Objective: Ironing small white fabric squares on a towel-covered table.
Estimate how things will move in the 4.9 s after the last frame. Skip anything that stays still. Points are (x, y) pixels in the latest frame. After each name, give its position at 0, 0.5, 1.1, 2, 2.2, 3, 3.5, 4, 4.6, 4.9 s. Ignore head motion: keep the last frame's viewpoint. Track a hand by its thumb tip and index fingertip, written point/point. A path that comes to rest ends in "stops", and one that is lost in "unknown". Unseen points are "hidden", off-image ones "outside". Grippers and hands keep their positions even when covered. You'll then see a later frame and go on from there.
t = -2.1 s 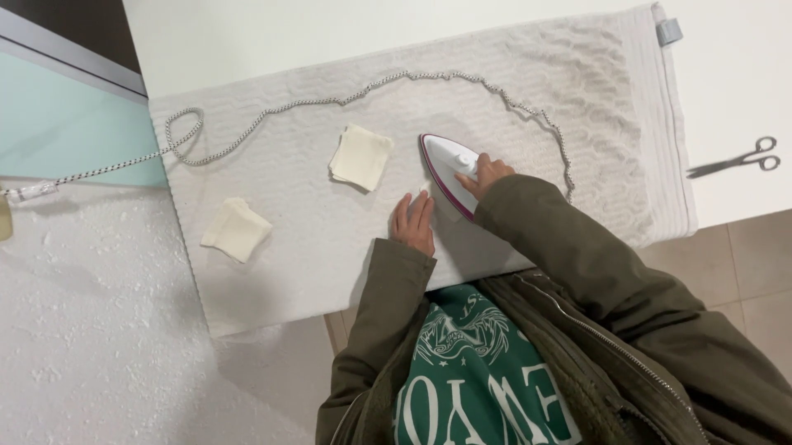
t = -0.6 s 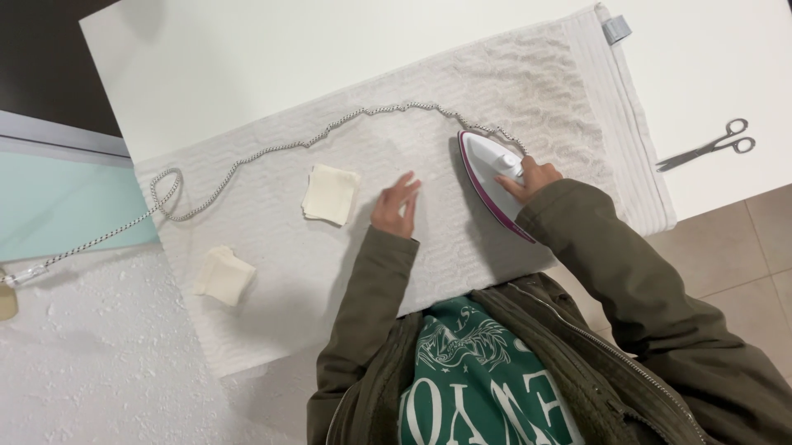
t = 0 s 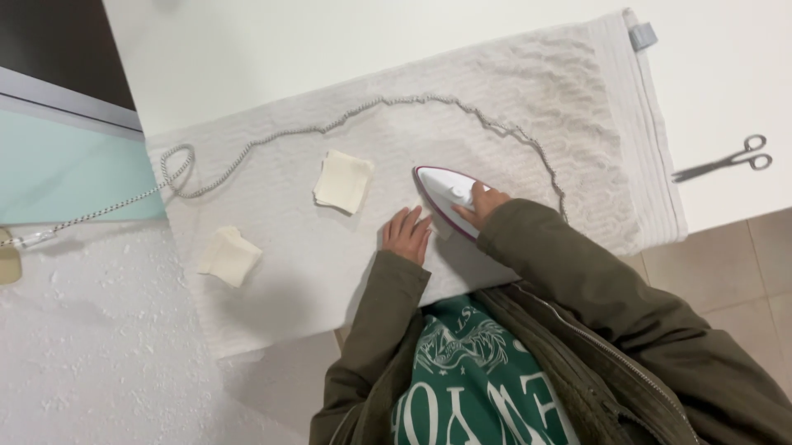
white and magenta iron: (455, 200) (440, 200) (437, 206) (473, 186) (492, 177) (492, 175) (500, 174) (500, 175) (497, 178) (490, 178)
small white fabric square: (434, 219) hidden hidden (436, 211) (439, 210) (329, 235) (317, 231) stops
small white fabric square: hidden hidden hidden hidden hidden (216, 257) (216, 257) (218, 257) (340, 228) (427, 210)
left hand: (428, 233)/(428, 218) (395, 232)/(396, 213) (396, 232)/(398, 217) (419, 210)/(406, 202) (420, 210)/(410, 206) (309, 242)/(294, 230) (252, 257)/(241, 252) (254, 257)/(244, 254) (322, 225)/(320, 220) (407, 213)/(410, 206)
right hand: (454, 205)/(477, 193) (440, 207)/(463, 194) (436, 211)/(458, 196) (474, 188)/(498, 181) (490, 173)/(515, 171) (490, 169)/(517, 162) (496, 170)/(526, 160) (496, 169)/(525, 163) (495, 169)/(523, 163) (488, 170)/(516, 163)

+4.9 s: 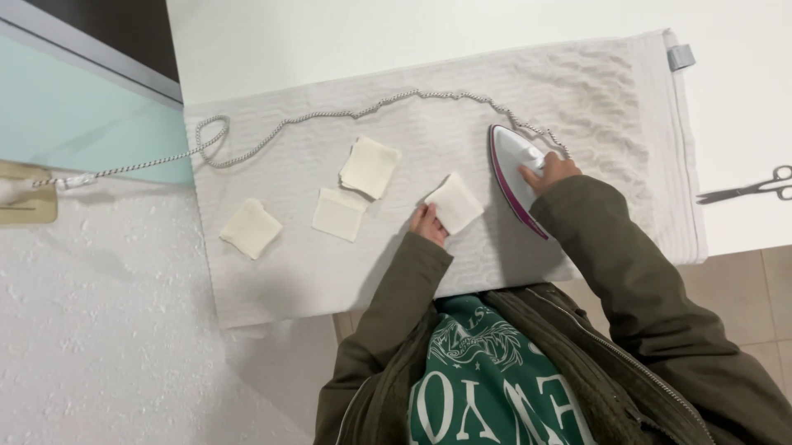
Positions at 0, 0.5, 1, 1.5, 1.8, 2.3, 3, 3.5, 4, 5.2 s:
white and magenta iron: (521, 177) (465, 198) (456, 201) (449, 201) (450, 202) (449, 202) (454, 200) (452, 196) (452, 194) (469, 186)
left hand: (433, 204)/(436, 199) (429, 223)/(431, 209) (422, 226)/(428, 210) (426, 224)/(424, 209) (427, 225)/(420, 206) (428, 224)/(423, 205) (429, 224)/(423, 204) (428, 223)/(422, 203) (428, 225)/(423, 204) (458, 217)/(438, 189)
right hand: (520, 169)/(548, 166) (467, 205)/(487, 199) (456, 208)/(479, 199) (453, 209)/(477, 198) (453, 209)/(478, 201) (453, 207)/(477, 198) (457, 205)/(480, 196) (454, 202)/(478, 194) (456, 202)/(479, 195) (470, 185)/(496, 180)

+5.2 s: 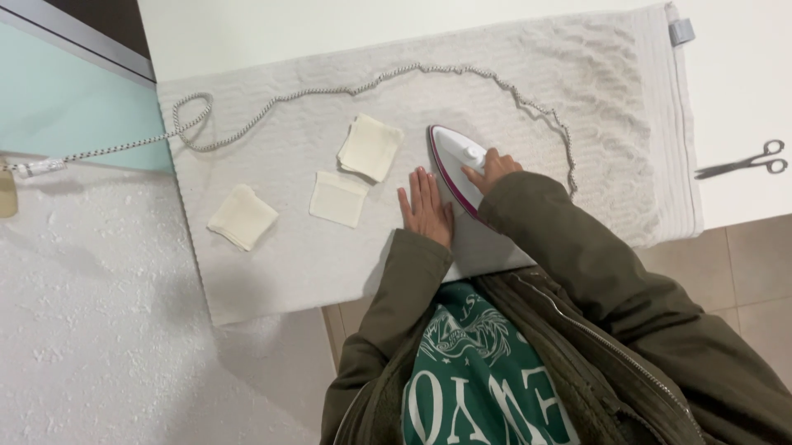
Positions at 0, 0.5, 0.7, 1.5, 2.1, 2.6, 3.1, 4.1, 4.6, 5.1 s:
white and magenta iron: (460, 169) (461, 167) (460, 165) (456, 171) (440, 179) (441, 184) (446, 181) (459, 171) (466, 165) (495, 157)
left hand: (448, 202)/(427, 173) (448, 202)/(427, 172) (448, 201)/(426, 173) (427, 214)/(401, 186) (422, 218)/(398, 192) (424, 219)/(399, 193) (423, 218)/(398, 193) (427, 185)/(416, 176) (423, 188)/(415, 187) (433, 192)/(420, 185)
right hand: (461, 168)/(488, 163) (463, 163)/(491, 157) (464, 162)/(492, 158) (459, 174)/(484, 163) (443, 188)/(470, 179) (443, 193)/(469, 182) (447, 185)/(473, 179) (460, 170)/(487, 164) (467, 165)/(497, 161) (494, 150)/(523, 144)

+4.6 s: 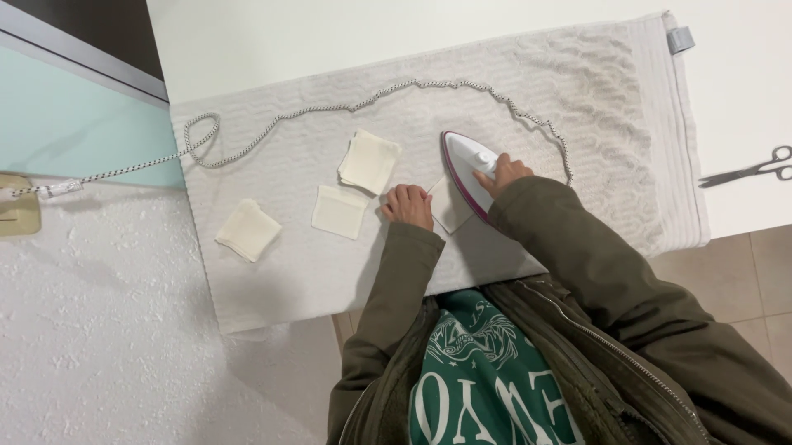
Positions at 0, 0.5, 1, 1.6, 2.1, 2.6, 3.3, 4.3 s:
white and magenta iron: (473, 174) (501, 165) (503, 161) (510, 166) (512, 164) (511, 164) (474, 188) (455, 210)
small white fabric square: (450, 205) (446, 209) (327, 216) (332, 215) (328, 223) stops
small white fabric square: hidden hidden (244, 229) (244, 229) (238, 230) (282, 231) (438, 207) (399, 230)
left hand: (430, 198)/(423, 197) (440, 201)/(428, 195) (318, 210)/(310, 197) (328, 209)/(315, 200) (277, 232)/(263, 226) (296, 218)/(287, 215) (422, 205)/(411, 196) (410, 223)/(410, 218)
right hand: (473, 174)/(502, 169) (500, 159)/(528, 152) (501, 154)/(529, 149) (505, 158)/(535, 150) (510, 157)/(539, 151) (510, 156)/(540, 150) (475, 190)/(501, 179) (458, 217)/(477, 198)

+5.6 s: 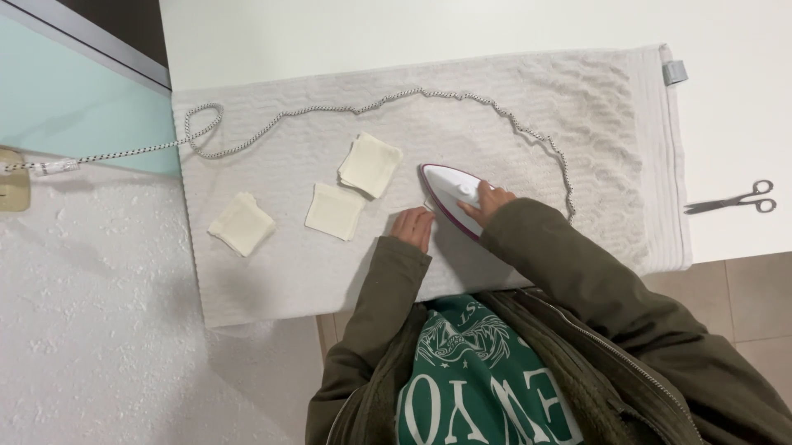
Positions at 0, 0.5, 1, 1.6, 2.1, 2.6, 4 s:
white and magenta iron: (458, 200) (460, 186) (462, 184) (461, 182) (460, 180) (461, 184) (445, 195)
small white fabric square: (432, 204) (447, 205) (451, 206) (454, 208) (449, 206) (445, 207) hidden
left hand: (428, 224)/(431, 216) (440, 232)/(446, 224) (437, 219)/(434, 208) (442, 218)/(440, 207) (436, 215)/(433, 211) (450, 238)/(448, 229) (418, 216)/(421, 213)
right hand: (462, 209)/(486, 199) (464, 190)/(489, 183) (465, 186)/(489, 178) (464, 185)/(489, 177) (464, 184)/(488, 178) (462, 187)/(486, 177) (445, 199)/(466, 185)

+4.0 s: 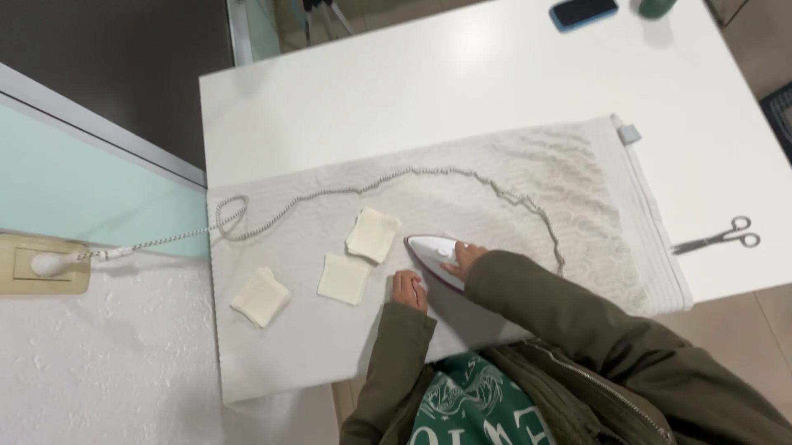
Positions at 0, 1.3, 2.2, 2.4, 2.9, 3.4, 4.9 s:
white and magenta iron: (441, 261) (445, 262) (455, 253) (457, 254) (455, 248) (456, 245) (511, 252)
left hand: (414, 282)/(417, 279) (417, 285)/(419, 282) (451, 308)/(444, 275) (448, 306)/(438, 280) (429, 296)/(423, 298) (437, 297)/(429, 292) (434, 261)/(424, 258)
right hand: (440, 265)/(460, 251) (448, 268)/(469, 257) (457, 256)/(480, 250) (460, 254)/(483, 245) (458, 253)/(481, 244) (461, 254)/(483, 247) (512, 253)/(539, 249)

